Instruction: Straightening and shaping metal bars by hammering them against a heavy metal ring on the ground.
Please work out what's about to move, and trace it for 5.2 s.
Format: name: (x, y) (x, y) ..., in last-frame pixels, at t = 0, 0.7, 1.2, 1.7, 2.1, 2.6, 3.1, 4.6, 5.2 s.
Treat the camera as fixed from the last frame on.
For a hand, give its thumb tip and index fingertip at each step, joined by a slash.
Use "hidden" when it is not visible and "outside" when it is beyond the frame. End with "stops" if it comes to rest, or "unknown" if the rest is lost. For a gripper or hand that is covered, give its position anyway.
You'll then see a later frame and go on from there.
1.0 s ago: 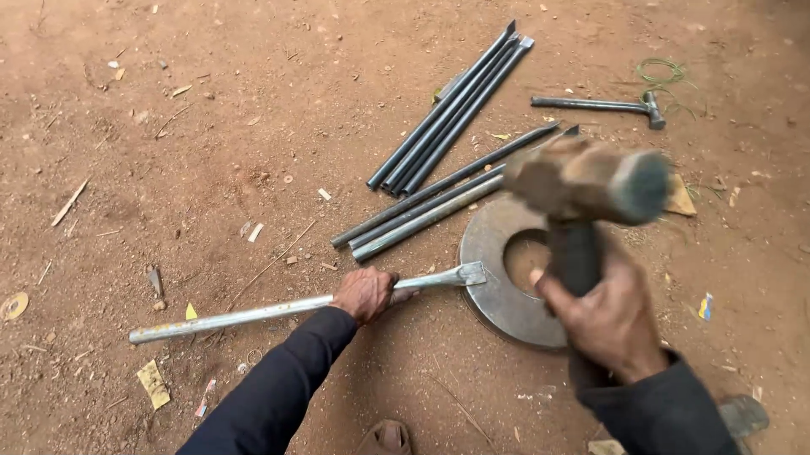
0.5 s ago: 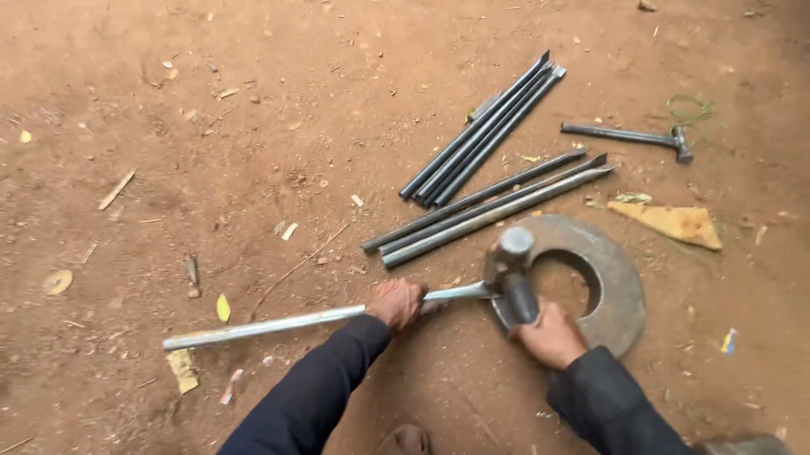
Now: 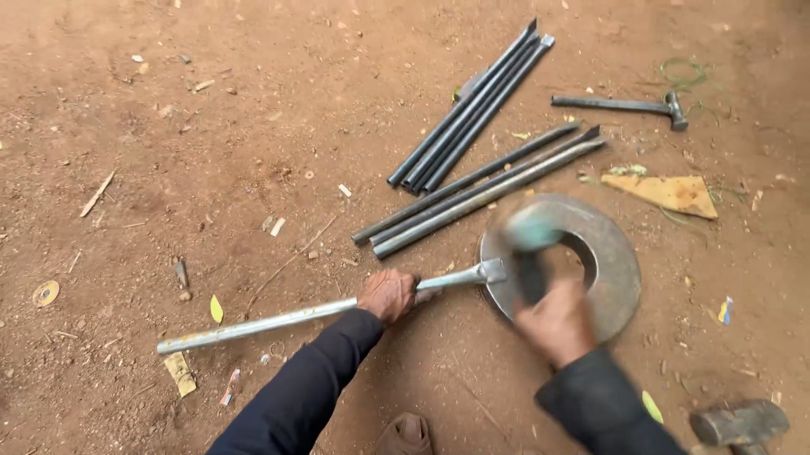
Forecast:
hand hammer with black handle: (529, 265) (541, 256) (523, 281) (511, 299) (552, 270) (532, 282) (526, 279) (565, 297) (542, 295)
left hand: (423, 284)/(411, 288) (435, 293)/(412, 291) (428, 290)/(406, 295) (433, 290)/(410, 291) (429, 288)/(412, 288) (438, 290)/(415, 284) (437, 292)/(414, 290) stops
right hand: (523, 296)/(537, 285) (524, 303)/(539, 274) (514, 326)/(528, 307) (521, 335)/(530, 317) (539, 317)/(554, 291) (526, 328)/(532, 318) (527, 309)/(540, 300) (546, 339)/(553, 321) (536, 339)/(543, 330)

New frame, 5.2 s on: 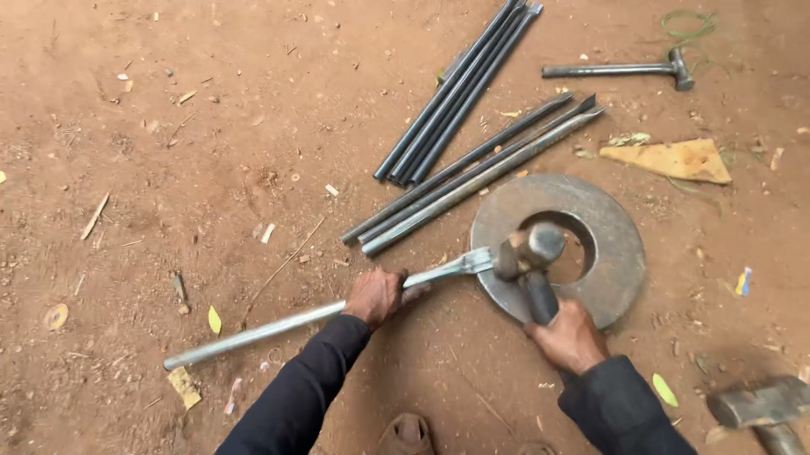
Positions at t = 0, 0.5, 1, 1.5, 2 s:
hand hammer with black handle: (535, 286) (539, 307) stops
shiny silver bar with flattened tip: (329, 310) (298, 325) stops
tarnished steel bar with flattened tip: (483, 179) (483, 179) (497, 175) (412, 281) (360, 315)
left hand: (421, 292)/(400, 286) (384, 257)/(369, 257) (404, 246)/(390, 225) (317, 332)/(306, 319) (328, 350)/(318, 324)
right hand: (531, 332)/(539, 322) (540, 352)/(546, 330) stops

